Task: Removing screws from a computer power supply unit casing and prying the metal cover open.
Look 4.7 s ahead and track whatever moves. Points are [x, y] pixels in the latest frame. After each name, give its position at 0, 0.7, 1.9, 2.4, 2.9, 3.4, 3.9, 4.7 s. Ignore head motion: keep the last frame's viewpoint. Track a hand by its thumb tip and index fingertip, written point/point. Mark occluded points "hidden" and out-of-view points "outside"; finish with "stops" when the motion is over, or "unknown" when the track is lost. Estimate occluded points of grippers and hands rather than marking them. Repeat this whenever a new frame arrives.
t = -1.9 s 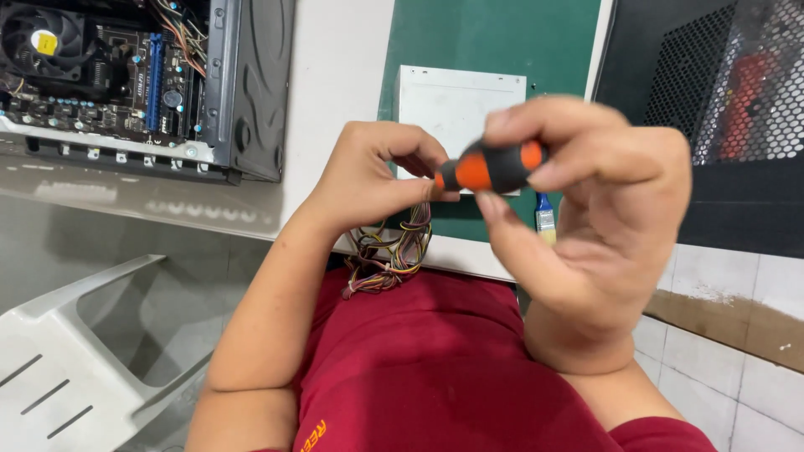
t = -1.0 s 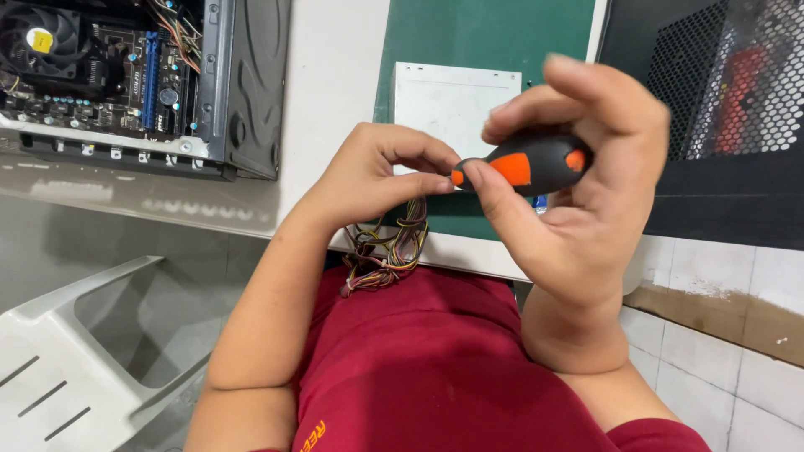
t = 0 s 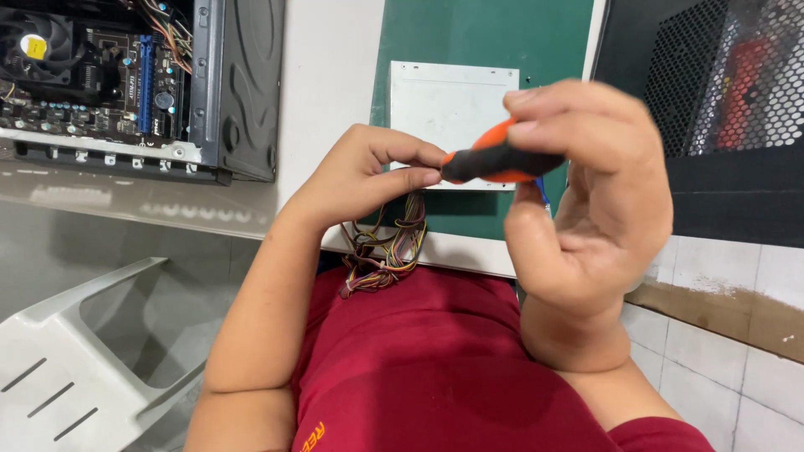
black and orange screwdriver: [490, 158] [489, 151] [513, 148] [522, 137] [615, 138] [667, 120] [637, 64] [668, 53]
left hand: [437, 177]/[456, 168] [445, 181]/[446, 170] [452, 182]/[463, 165] [456, 174]/[463, 161] [414, 187]/[414, 177] [383, 181]/[386, 183] outside [463, 0]/outside
right hand: [531, 195]/[527, 137] [481, 172]/[507, 94] [482, 156]/[607, 69] [495, 150]/[594, 48] [593, 149]/[790, 44] [643, 128]/outside [626, 86]/[760, 2] [657, 63]/outside

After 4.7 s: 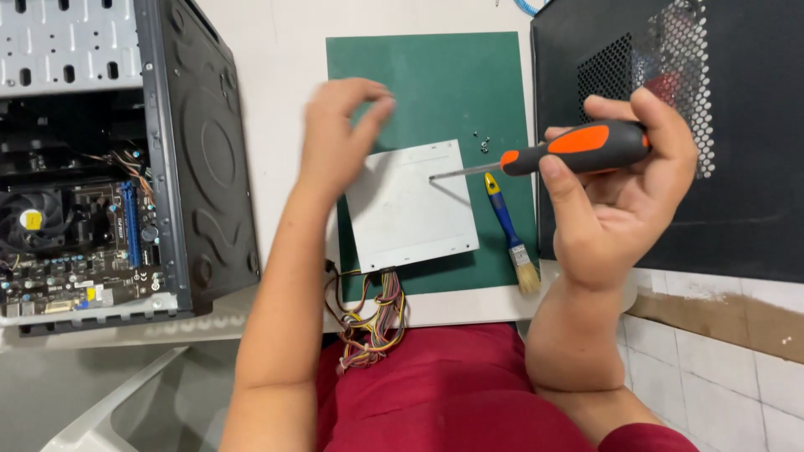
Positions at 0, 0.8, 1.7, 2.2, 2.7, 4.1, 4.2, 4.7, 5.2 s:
black and orange screwdriver: [553, 153] [530, 92] [506, 100] [504, 97] [502, 94] [493, 68] [492, 70] [494, 73] [493, 91]
left hand: [388, 103]/[388, 101] [472, 138]/[485, 130] [468, 140]/[481, 130] [469, 141]/[479, 136] [474, 141]/[471, 134] [468, 128]/[460, 141] [467, 126]/[459, 140] [467, 128]/[463, 136] [473, 141]/[460, 148]
right hand: [548, 159]/[641, 102] [516, 74]/[588, 24] [507, 82]/[537, 83] unknown

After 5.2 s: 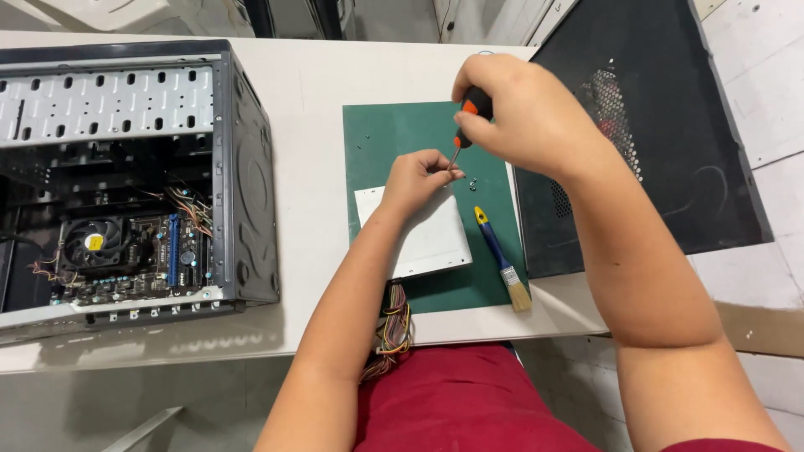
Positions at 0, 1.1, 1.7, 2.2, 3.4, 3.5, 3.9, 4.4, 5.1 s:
black and orange screwdriver: [467, 123] [460, 127] [471, 110] [483, 111] [480, 127] [475, 119] [491, 132] [486, 128] [480, 128]
left hand: [459, 174]/[450, 180] [444, 179]/[449, 180] stops
right hand: [469, 115]/[464, 105] [440, 165]/[444, 140] [476, 123]/[464, 81] [494, 118]/[483, 72] [468, 136]/[469, 100] [455, 124]/[482, 92] [493, 142]/[488, 106] [478, 108]/[492, 87] [462, 130]/[490, 101]

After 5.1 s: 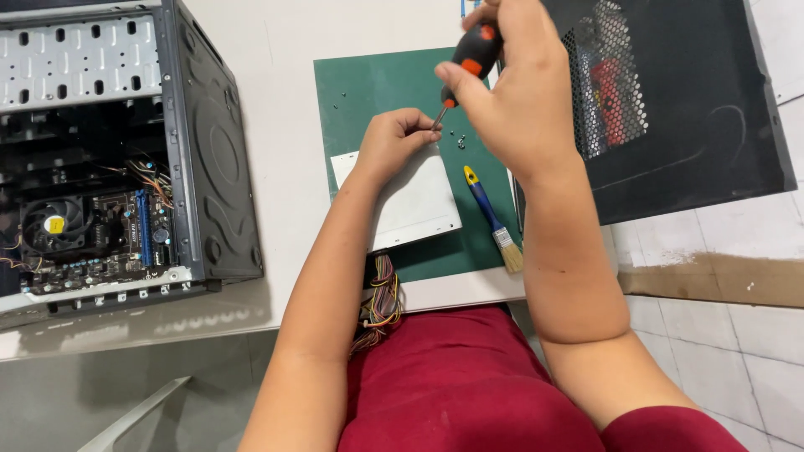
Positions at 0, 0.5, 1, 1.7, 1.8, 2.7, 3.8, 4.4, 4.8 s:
black and orange screwdriver: [465, 69] [450, 63] [465, 68] [471, 74] [476, 69] [462, 69] [443, 61] [446, 46] [433, 47]
right hand: [445, 73]/[474, 32] [447, 80]/outside [450, 73]/outside [461, 63]/[472, 11] [467, 60]/[493, 8] [445, 59]/[462, 14] outside/[430, 44] outside/[436, 8] [447, 70]/[416, 95]

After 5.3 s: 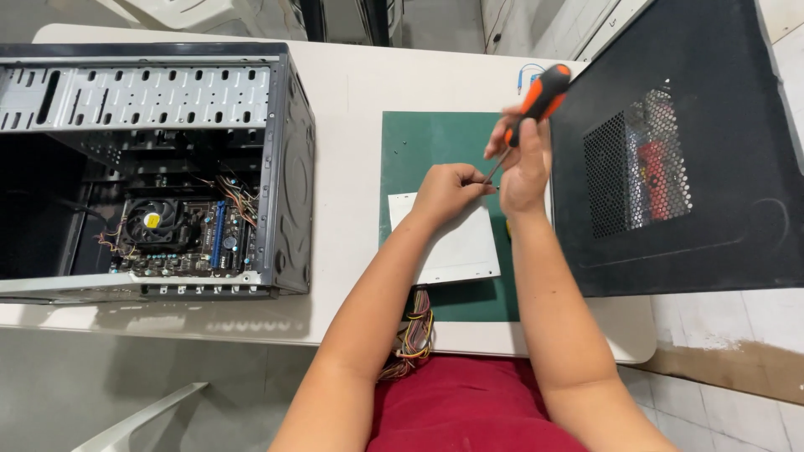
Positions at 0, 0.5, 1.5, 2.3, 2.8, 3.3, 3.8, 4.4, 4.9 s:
black and orange screwdriver: [528, 116] [514, 114] [623, 192] [485, 168] [443, 140] [434, 135] [428, 154] [427, 137] [408, 146]
small metal screw: hidden [483, 188] hidden [400, 162] stops
left hand: [489, 192]/[486, 189] [484, 179]/[488, 183] [427, 160]/[418, 165] [412, 189]/[427, 191] [399, 196]/[410, 192] [406, 195]/[415, 191] [408, 195]/[413, 190] [404, 192]/[407, 184] [401, 189]/[403, 181]
right hand: [531, 117]/[508, 112] [490, 100]/[511, 107] [606, 169]/[628, 167] [464, 159]/[488, 144] [423, 127]/[455, 105] [409, 143]/[432, 112] [426, 110]/[455, 112] [408, 105]/[456, 86] [438, 131]/[408, 140]

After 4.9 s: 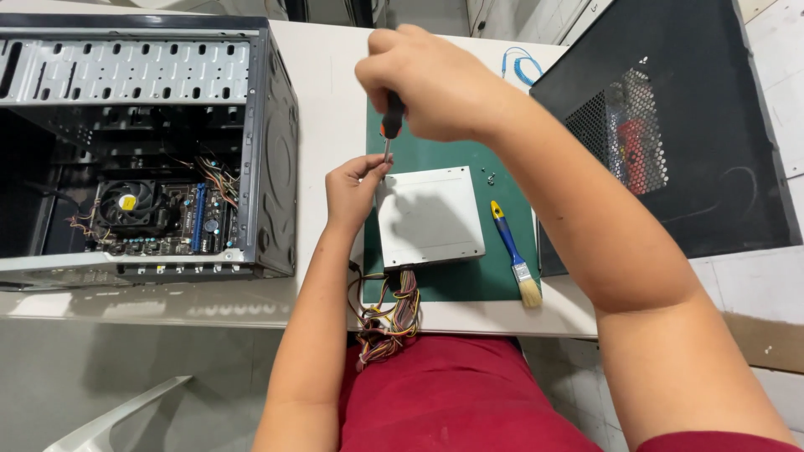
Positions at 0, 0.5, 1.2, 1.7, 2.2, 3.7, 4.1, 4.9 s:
right hand: [422, 100]/[392, 109] [392, 124]/[402, 94] [400, 110]/[396, 96] [392, 95]/[401, 74] [402, 115]/[382, 92] [399, 120]/[385, 80] [399, 129]/[373, 91] [376, 122]/[371, 64]

